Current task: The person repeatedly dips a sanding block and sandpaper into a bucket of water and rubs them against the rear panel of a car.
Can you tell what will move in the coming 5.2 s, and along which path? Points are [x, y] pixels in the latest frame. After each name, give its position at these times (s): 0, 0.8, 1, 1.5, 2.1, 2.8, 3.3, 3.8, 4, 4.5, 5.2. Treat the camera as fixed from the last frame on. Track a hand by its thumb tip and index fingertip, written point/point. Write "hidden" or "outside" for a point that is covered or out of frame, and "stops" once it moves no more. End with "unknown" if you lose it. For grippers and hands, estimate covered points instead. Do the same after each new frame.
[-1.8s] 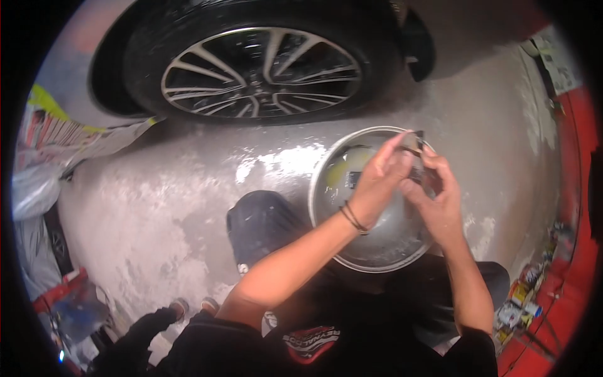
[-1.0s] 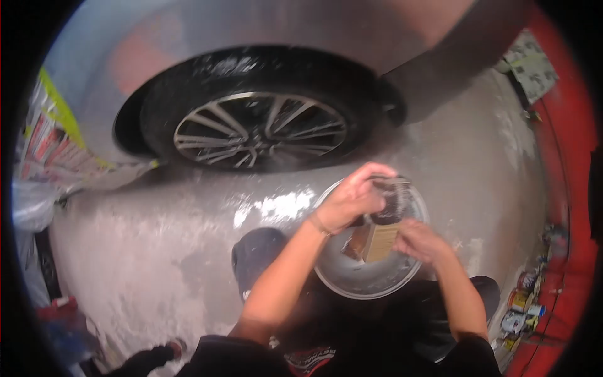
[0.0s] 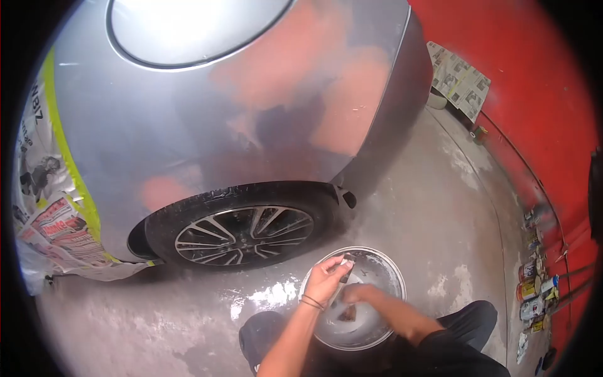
tan sanding block wrapped in dark sandpaper: [345, 269] [276, 122] [313, 34] [359, 105] [368, 101] [355, 153] [374, 97] [377, 80] [346, 174] [344, 174] [330, 167]
left hand: [351, 264]/[351, 258] [283, 141]/[298, 95] [320, 61]/[332, 17] [358, 103]/[365, 68] [370, 115]/[386, 79] [363, 149]/[368, 123] [379, 104]/[378, 78] [381, 85]/[380, 66] [349, 167]/[347, 152] [349, 165]/[346, 155] [340, 162]/[335, 149]
right hand: [340, 299]/[343, 298] [351, 241]/[343, 234] [339, 259]/[335, 252] [351, 252]/[351, 251] [350, 252]/[349, 252] [347, 253]/[341, 248] [354, 251]/[347, 250] [351, 253]/[345, 252] stops

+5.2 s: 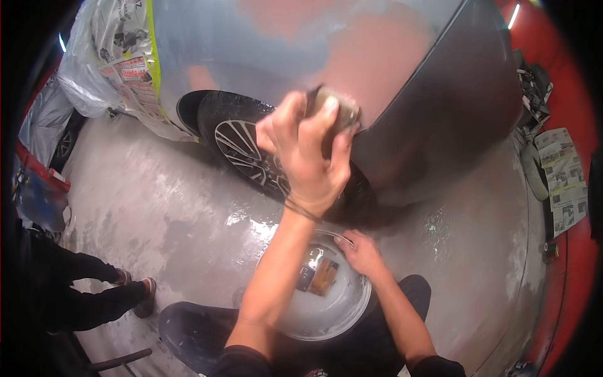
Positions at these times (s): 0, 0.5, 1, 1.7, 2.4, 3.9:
tan sanding block wrapped in dark sandpaper: [327, 123] [333, 42] [348, 50] [415, 1] hidden [338, 36]
left hand: [349, 128]/[333, 104] [357, 55]/[353, 19] [370, 68]/[360, 31] [436, 26]/outside [359, 54]/[357, 28] [361, 49]/[345, 19]

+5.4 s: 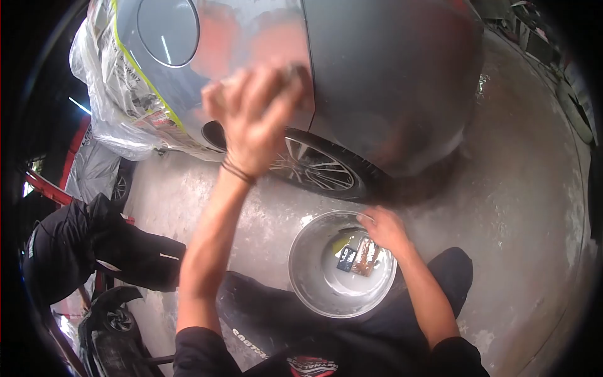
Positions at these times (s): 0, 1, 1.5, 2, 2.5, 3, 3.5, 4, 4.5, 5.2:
tan sanding block wrapped in dark sandpaper: [271, 87] [235, 66] [333, 254] [344, 257] [353, 246] [214, 75] [200, 60] [200, 36] [191, 63] [209, 69]
left hand: [284, 98]/[296, 80] [254, 65]/[230, 51] [308, 243]/[315, 221] [308, 212]/[316, 193] [329, 202]/[337, 196] [335, 208]/[335, 200] stops
right hand: [362, 217]/[365, 214] [363, 220]/[366, 215] [356, 229]/[336, 228] [337, 240]/[337, 237] [337, 251]/[336, 239] [231, 92]/[206, 93] [215, 77]/[195, 80] [214, 56]/[200, 57] [210, 81]/[194, 82] [223, 88]/[208, 92]

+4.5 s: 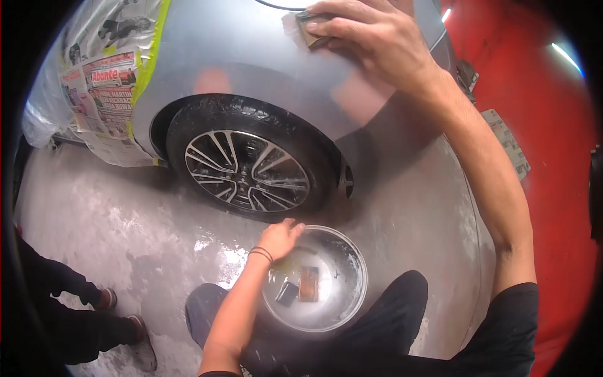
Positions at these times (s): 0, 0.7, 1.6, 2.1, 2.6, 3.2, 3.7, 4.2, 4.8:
tan sanding block wrapped in dark sandpaper: [347, 25] [343, 41] [359, 104] [328, 105] [319, 124] [311, 142] [290, 287] [327, 275] [381, 144]
left hand: [302, 226]/[292, 221] [303, 225]/[293, 222] [459, 331]/[467, 315] [437, 331]/[435, 331] [413, 331]/[414, 321] [414, 361]/[429, 340] [305, 226]/[291, 211] [249, 305]/[320, 181] outside/[465, 341]
right hand: [339, 52]/[324, 38] [326, 65]/[313, 57] [324, 122]/[321, 122] [292, 146]/[285, 147] [266, 136]/[258, 135] [284, 190]/[277, 186] [295, 292]/[294, 290] [312, 285]/[314, 281] [361, 161]/[367, 134]

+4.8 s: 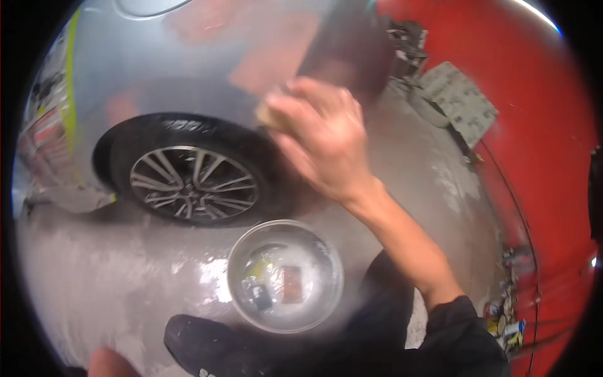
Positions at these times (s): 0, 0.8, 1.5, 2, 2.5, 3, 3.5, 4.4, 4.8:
tan sanding block wrapped in dark sandpaper: [297, 118] [286, 46] [269, 75] [264, 79] [271, 87] [251, 75] [284, 267] [282, 261] [238, 162]
left hand: outside [261, 222]/[243, 217] [262, 220]/[247, 219] [262, 219]/[248, 219] [263, 220]/[248, 219] [263, 219]/[249, 215] [242, 226]/[238, 218] [262, 253]/[261, 221] [257, 170]/[234, 139]
right hand: [281, 143]/[273, 110] [270, 53]/[266, 24] [259, 81]/[247, 56] [251, 94]/[235, 79] [252, 98]/[235, 85] [240, 91]/[228, 75] [279, 275]/[279, 270] [284, 229]/[259, 243] [286, 212]/[290, 201]

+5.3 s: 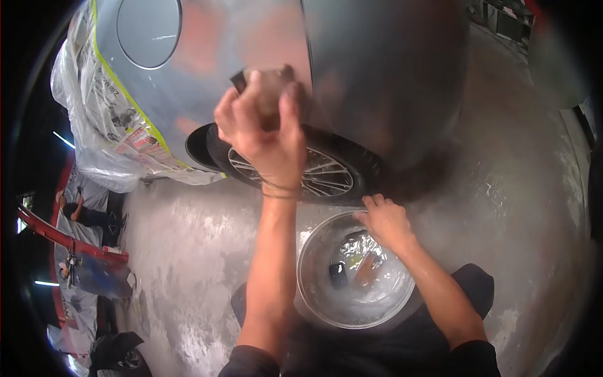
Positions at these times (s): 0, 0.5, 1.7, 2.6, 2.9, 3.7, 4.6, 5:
tan sanding block wrapped in dark sandpaper: [264, 97] [286, 107] [272, 50] [253, 16] [257, 44] [224, 21] [229, 55] [243, 63]
left hand: [291, 93]/[262, 80] [303, 94]/[268, 82] [304, 40]/[270, 32] [292, 14]/outside [272, 56]/[274, 23] [241, 38]/[267, 16] [242, 73]/[262, 53] [261, 83]/[282, 62]

